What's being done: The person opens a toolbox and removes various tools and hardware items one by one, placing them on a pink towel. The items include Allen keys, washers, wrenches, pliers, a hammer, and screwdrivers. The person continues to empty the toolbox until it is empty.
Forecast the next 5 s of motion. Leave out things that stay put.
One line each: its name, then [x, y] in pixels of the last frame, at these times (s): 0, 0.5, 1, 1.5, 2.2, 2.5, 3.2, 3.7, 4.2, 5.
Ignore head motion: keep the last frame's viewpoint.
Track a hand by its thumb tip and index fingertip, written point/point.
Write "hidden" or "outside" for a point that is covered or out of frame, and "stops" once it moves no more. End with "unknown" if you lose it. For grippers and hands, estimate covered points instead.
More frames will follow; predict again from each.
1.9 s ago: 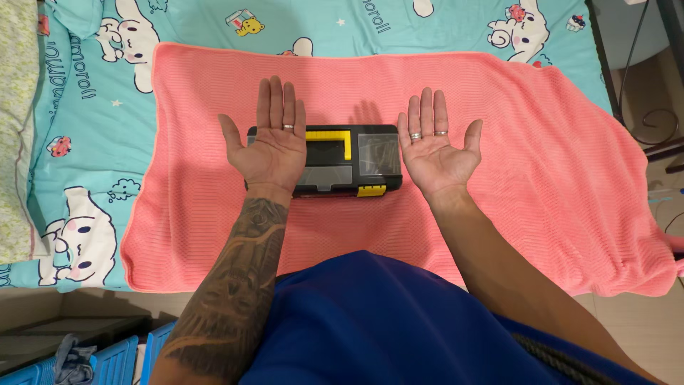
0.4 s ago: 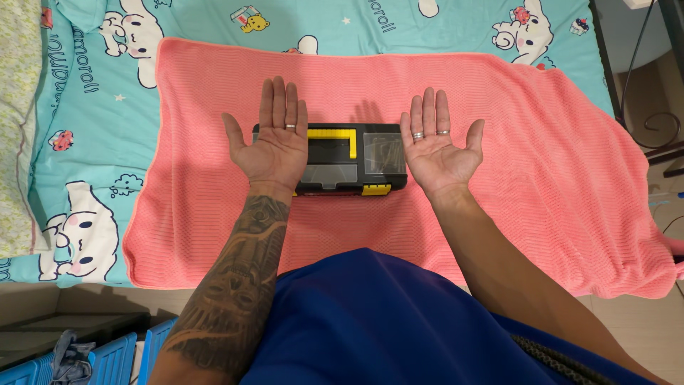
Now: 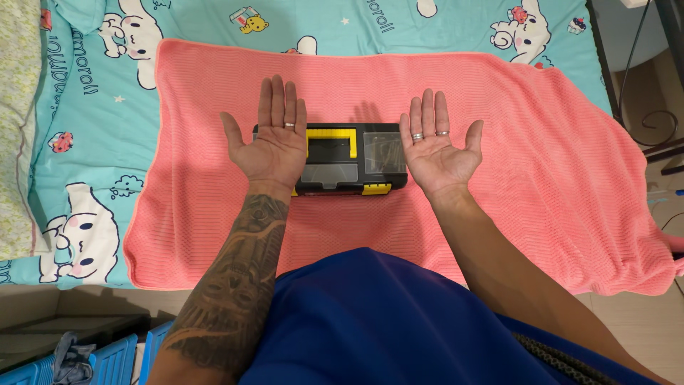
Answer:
clear plastic compartment lid: hidden hidden [276, 150] [277, 155] [276, 152] [275, 149] [307, 146] [306, 146] [298, 142] [298, 142]
clear plastic compartment lid: [384, 153] [384, 153] [384, 153] [387, 153] [387, 152] [388, 150] [356, 144] [362, 146] [377, 142] [361, 143]
left hand: [218, 111]/[267, 79] [218, 114]/[265, 82] [244, 142]/[243, 141] [258, 159]/[256, 156] [256, 159]/[258, 153] [256, 149]/[253, 146] [331, 183]/[323, 142] [319, 168]/[302, 139] [300, 182]/[294, 188] [376, 200]/[362, 160]
right hand: [484, 117]/[441, 92] [483, 118]/[440, 94] [431, 145]/[427, 141] [404, 162]/[413, 154] [403, 160]/[411, 153] [404, 157]/[414, 149] [343, 197]/[354, 146] [360, 185]/[366, 144] [427, 158]/[432, 154] [400, 150]/[403, 147]

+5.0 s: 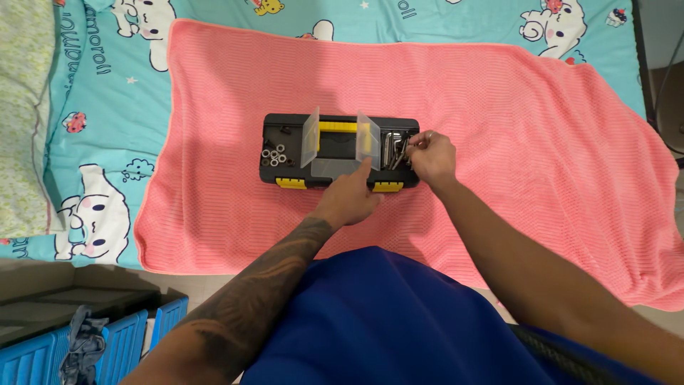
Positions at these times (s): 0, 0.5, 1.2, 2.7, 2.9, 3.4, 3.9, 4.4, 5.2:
clear plastic compartment lid: [368, 140] [354, 129] stops
bunch of black and silver Allen keys: [397, 151] [378, 152] [375, 192] [371, 165] [370, 164] [375, 162] [373, 159] [362, 149] [370, 155]
left hand: [380, 199]/[368, 156] [378, 173]/[388, 173] [368, 161]/[389, 171] [337, 128]/[380, 140] [333, 125]/[377, 138] [356, 125]/[384, 140] [362, 133]/[377, 132] [317, 107]/[375, 120] [360, 124]/[381, 130]
right hand: [408, 148]/[412, 144] [380, 137]/[392, 137] [384, 144]/[398, 137] [383, 149]/[407, 148] [382, 148]/[402, 147] [395, 138]/[396, 136] [399, 151]/[416, 153] [382, 147]/[398, 150] [419, 125]/[415, 126]

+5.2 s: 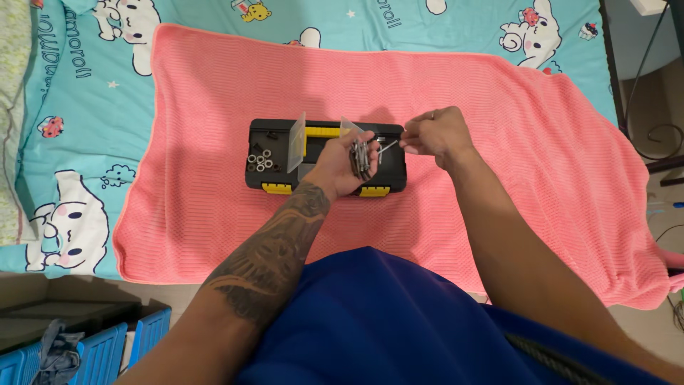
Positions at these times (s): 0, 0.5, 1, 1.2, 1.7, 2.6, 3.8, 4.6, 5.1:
bunch of black and silver Allen keys: [361, 158] [353, 158] [351, 163] [350, 165] [351, 164] [348, 158] [346, 161] [350, 164] [355, 156]
left hand: [351, 128]/[372, 133] [334, 132]/[367, 125] [335, 135]/[367, 131] [335, 136]/[366, 133] [337, 135]/[367, 133] [330, 132]/[359, 130] [335, 134]/[360, 137] [338, 135]/[361, 140] [342, 128]/[370, 134]
right hand: [409, 128]/[404, 129] [371, 136]/[387, 142] [377, 139]/[384, 143] [375, 145]/[383, 148] [373, 145]/[384, 150] [383, 137]/[382, 142] [383, 120]/[383, 125] [367, 144]/[383, 146] [413, 110]/[413, 121]

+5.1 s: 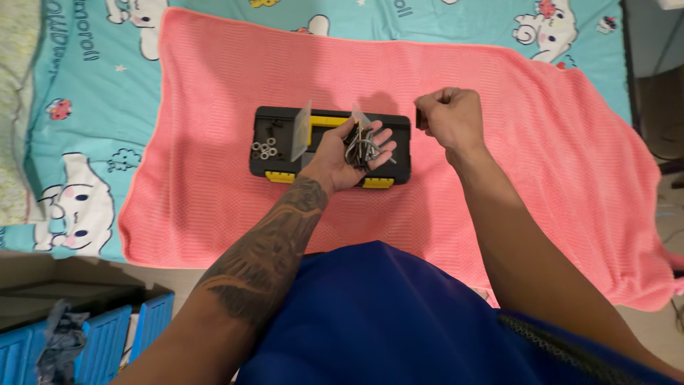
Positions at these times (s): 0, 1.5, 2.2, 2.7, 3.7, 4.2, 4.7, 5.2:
bunch of black and silver Allen keys: [361, 147] [427, 144] [432, 138] [435, 138] [445, 131] stops
handful of silver nuts and black bolts: [264, 147] [264, 147] [264, 147] [264, 147] [264, 147] [264, 147] [290, 154] [273, 162]
left hand: [349, 118]/[378, 124] [420, 135]/[422, 133] [424, 146]/[427, 149] [434, 191]/[433, 199] [467, 178]/[465, 160] [273, 145]/[275, 136] [281, 149]/[277, 144] [259, 134]/[284, 143]
right hand: [423, 101]/[423, 112] [446, 150]/[442, 145] [468, 161]/[465, 158] [424, 176]/[428, 141] [475, 143]/[481, 127] [294, 162]/[289, 155] [304, 163]/[308, 159] [288, 138]/[288, 136]

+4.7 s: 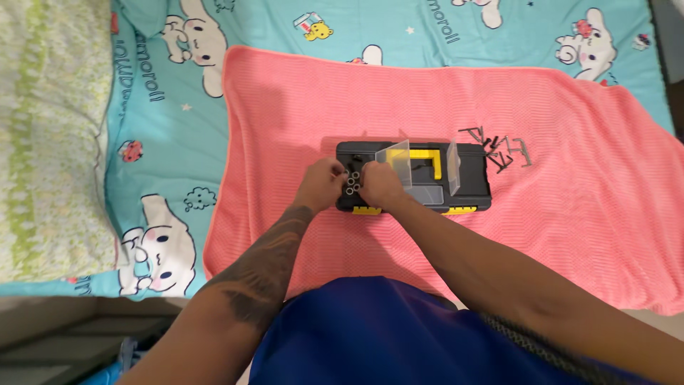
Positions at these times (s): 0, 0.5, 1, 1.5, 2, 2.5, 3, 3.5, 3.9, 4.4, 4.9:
handful of silver nuts and black bolts: [352, 181] [342, 191] [324, 191] [322, 194] [324, 194] [320, 196] [321, 192] [324, 187] [329, 188] [325, 184] [322, 189]
left hand: [344, 176]/[340, 172] [322, 162]/[348, 171] [291, 160]/[335, 166] [307, 170]/[334, 173] [312, 169]/[338, 174] [313, 173]/[335, 177] [311, 169]/[335, 171] [316, 166]/[338, 164] [318, 169]/[341, 167] [315, 168]/[335, 167] [311, 171]/[332, 169]
right hand: [364, 188]/[367, 184] [360, 168]/[358, 165] [365, 184]/[369, 175] [370, 181]/[369, 173] [361, 187]/[364, 181] [365, 190]/[369, 186] [362, 186]/[365, 181] [377, 180]/[384, 169] [371, 180]/[380, 171] [360, 172]/[368, 156] [361, 164]/[365, 154]

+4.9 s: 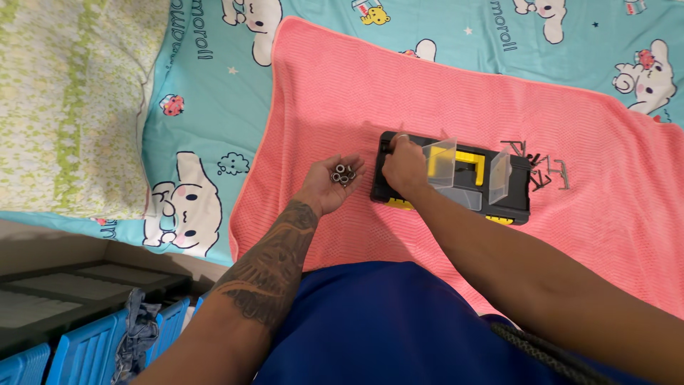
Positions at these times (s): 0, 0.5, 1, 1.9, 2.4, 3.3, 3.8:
bunch of black and silver Allen keys: [538, 167] [538, 167] [538, 167] [538, 167] [538, 167] [538, 167] [513, 152]
handful of silver nuts and black bolts: [343, 174] [344, 168] [331, 173] [473, 158] [617, 216] [674, 197] [595, 172]
left hand: [336, 155]/[356, 156] [336, 150]/[355, 152] [326, 151]/[344, 152] [436, 117]/[492, 119] [532, 143]/[615, 182] [681, 194]/[668, 192] [558, 178]/[561, 169]
right hand: [387, 156]/[392, 146] [384, 153]/[387, 154] [380, 148]/[387, 144] [555, 135]/[549, 145] outside/[681, 197] [635, 183]/[627, 179] [587, 160]/[584, 161]

